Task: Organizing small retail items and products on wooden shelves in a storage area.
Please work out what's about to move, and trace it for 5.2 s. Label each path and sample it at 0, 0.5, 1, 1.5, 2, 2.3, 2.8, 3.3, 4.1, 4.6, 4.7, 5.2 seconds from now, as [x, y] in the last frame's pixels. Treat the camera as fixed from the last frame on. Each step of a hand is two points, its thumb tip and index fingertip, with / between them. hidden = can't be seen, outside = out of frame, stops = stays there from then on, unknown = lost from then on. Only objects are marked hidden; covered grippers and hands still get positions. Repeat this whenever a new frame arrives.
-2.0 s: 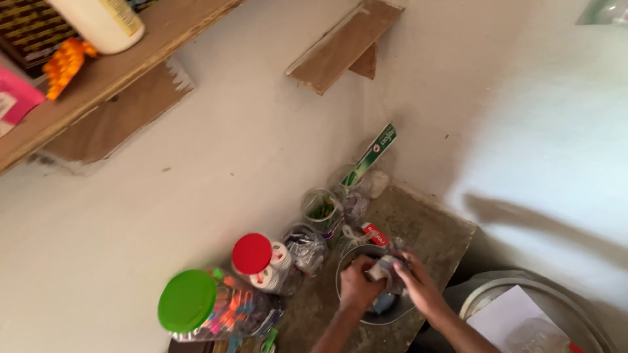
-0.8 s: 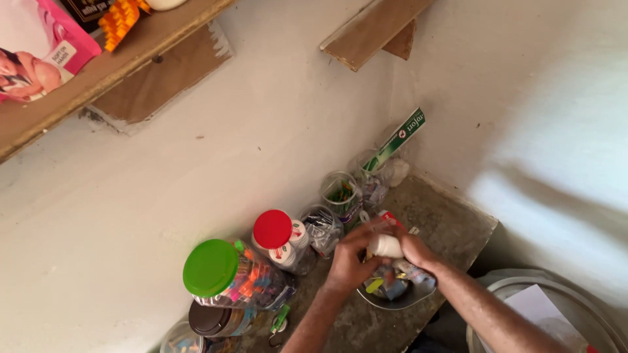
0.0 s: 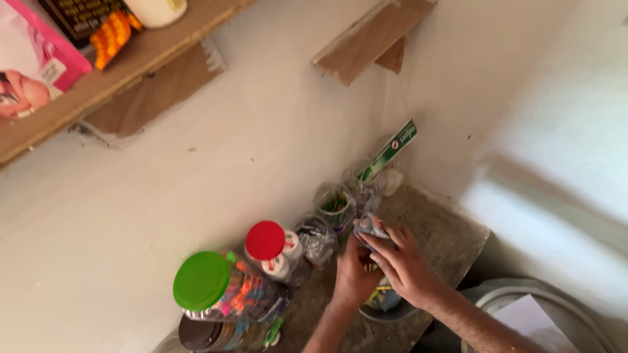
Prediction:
patterned grey cloth: [370, 229] [371, 240] [382, 236] [366, 67] outside [338, 36] [449, 273] [458, 281] [400, 261] [444, 276] [452, 285] [459, 295]
white bottle with red label: [374, 257] [370, 258] [348, 232] [304, 34] outside hidden hidden hidden hidden hidden hidden hidden
bunch of green and white sachets: hidden hidden hidden hidden hidden [379, 265] [379, 265] [379, 265] [378, 266] [388, 274] stops
left hand: [378, 255]/[353, 219] [373, 265]/[367, 241] [358, 245]/[337, 223] [309, 224]/[296, 204] [350, 266]/[349, 260] [345, 275]/[339, 266] [373, 274]/[379, 265] [374, 264]/[372, 263] [385, 279]/[384, 256] [374, 277]/[371, 265] [381, 277]/[378, 262] [388, 283]/[381, 265]
right hand: [375, 255]/[362, 234] [374, 230]/[379, 250] [371, 233]/[379, 230] [304, 79]/[309, 41] outside outside [464, 272]/[449, 262] [474, 282]/[464, 275] [406, 257]/[401, 252] [461, 263]/[452, 263] [467, 270]/[457, 270] [475, 279]/[465, 279]

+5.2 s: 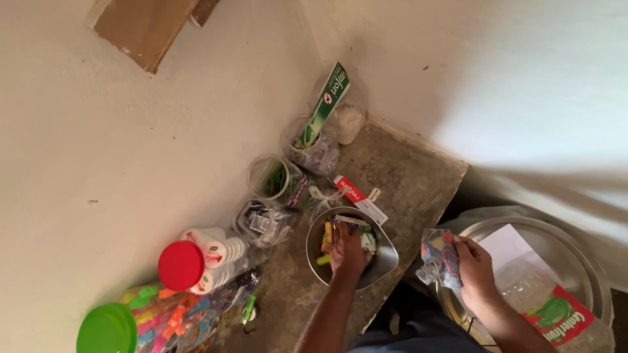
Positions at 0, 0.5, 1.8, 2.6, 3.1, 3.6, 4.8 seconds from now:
patterned grey cloth: [440, 258] [431, 254] [312, 229] [366, 198] [396, 240] [371, 280] [393, 242]
bunch of green and white sachets: [366, 238] [359, 237] [314, 252] [325, 242] [332, 247] [335, 233] [324, 255]
left hand: [364, 252]/[355, 232] [362, 245]/[349, 230] [282, 253]/[328, 225] [330, 243]/[324, 217] [343, 247]/[334, 222] [342, 248]/[343, 225] [328, 243]/[323, 220]
right hand: [458, 239]/[446, 238] [449, 235]/[437, 235] [329, 270]/[319, 236] [381, 205]/[374, 203] [402, 206]/[392, 212] [357, 239]/[351, 238] [403, 215]/[392, 213]

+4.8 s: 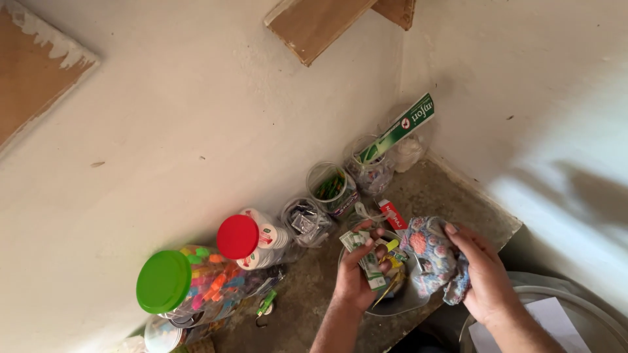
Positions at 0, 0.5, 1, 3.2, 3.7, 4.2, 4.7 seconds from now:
patterned grey cloth: [435, 257] [355, 240] [378, 240] outside outside outside [445, 288]
left hand: [370, 244]/[367, 222] [360, 238]/[376, 218] [368, 245]/[380, 233] unknown
right hand: [452, 233]/[438, 230] [364, 273]/[361, 239] [388, 245]/[389, 240] outside outside outside [484, 281]/[455, 274]

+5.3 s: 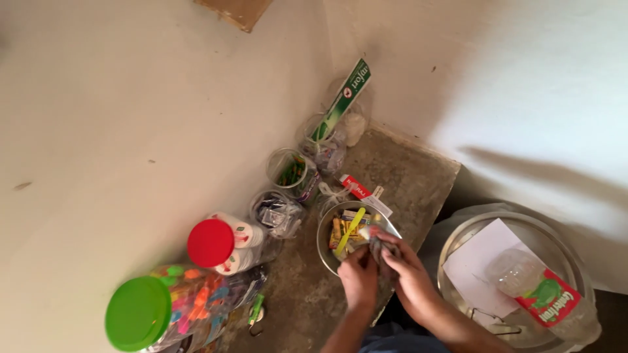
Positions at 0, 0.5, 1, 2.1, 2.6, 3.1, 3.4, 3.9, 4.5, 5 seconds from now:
patterned grey cloth: [384, 250] [390, 238] [409, 262] [396, 252] hidden outside [439, 51] [451, 277] [448, 254] [450, 249]
gold henna cone: [364, 235] [373, 252] [359, 254] [359, 255] hidden outside hidden hidden hidden hidden
bunch of small yellow boxes: [353, 226] [353, 226] [353, 226] [353, 226] [353, 226] [353, 226] [353, 226] [353, 226] [353, 226] [366, 227]
left hand: [371, 252]/[370, 246] [364, 270]/[370, 264] [352, 270]/[355, 258] [356, 261]/[345, 236] unknown
right hand: [388, 250]/[379, 239] [382, 222]/[383, 206] [406, 236]/[399, 234] [380, 248]/[370, 232] unknown

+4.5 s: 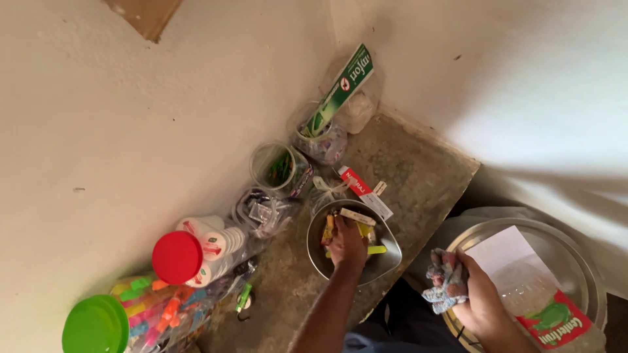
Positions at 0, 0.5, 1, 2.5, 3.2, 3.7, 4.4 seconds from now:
patterned grey cloth: [446, 281] [449, 274] [427, 249] [363, 290] [365, 278] [335, 261] [313, 263]
bunch of small yellow boxes: [362, 229] [363, 231] [357, 238] [342, 255] [335, 270] [339, 271] [322, 262]
left hand: [366, 240]/[348, 218] [371, 237]/[353, 219] [358, 241]/[360, 232] [352, 282]/[327, 247] [304, 256]/[340, 244] [301, 264]/[332, 241] [291, 256]/[318, 234]
right hand: [460, 255]/[450, 265] [460, 246]/[444, 252] [451, 232]/[429, 229] [358, 246]/[340, 238] [332, 284]/[339, 257] [349, 272]/[341, 239] [325, 278]/[310, 260]

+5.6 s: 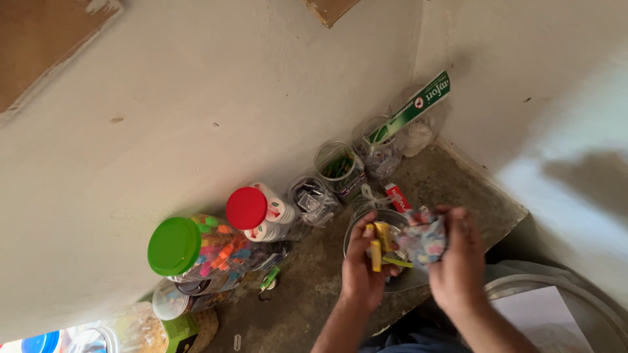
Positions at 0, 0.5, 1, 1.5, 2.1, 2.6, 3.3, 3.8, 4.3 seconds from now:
patterned grey cloth: [424, 238] [377, 249] [401, 238] [409, 266] [427, 269] [397, 258] [430, 180] [488, 40] outside
bunch of small yellow boxes: [379, 246] [381, 248] [383, 250] [382, 244] [388, 249] [380, 240] [363, 233] outside outside
left hand: [366, 233]/[374, 214] [397, 255]/[380, 230] [397, 266]/[376, 226] [391, 263]/[375, 218] [360, 233]/[377, 225] [362, 234]/[374, 233] [330, 225]/[351, 220] [322, 208]/[318, 160] unknown
right hand: [456, 213]/[442, 213] [381, 263]/[376, 246] [401, 236]/[399, 225] [387, 256]/[387, 227] [409, 248]/[405, 228] [386, 255]/[387, 242] [379, 238]/[375, 229] [452, 26]/outside outside

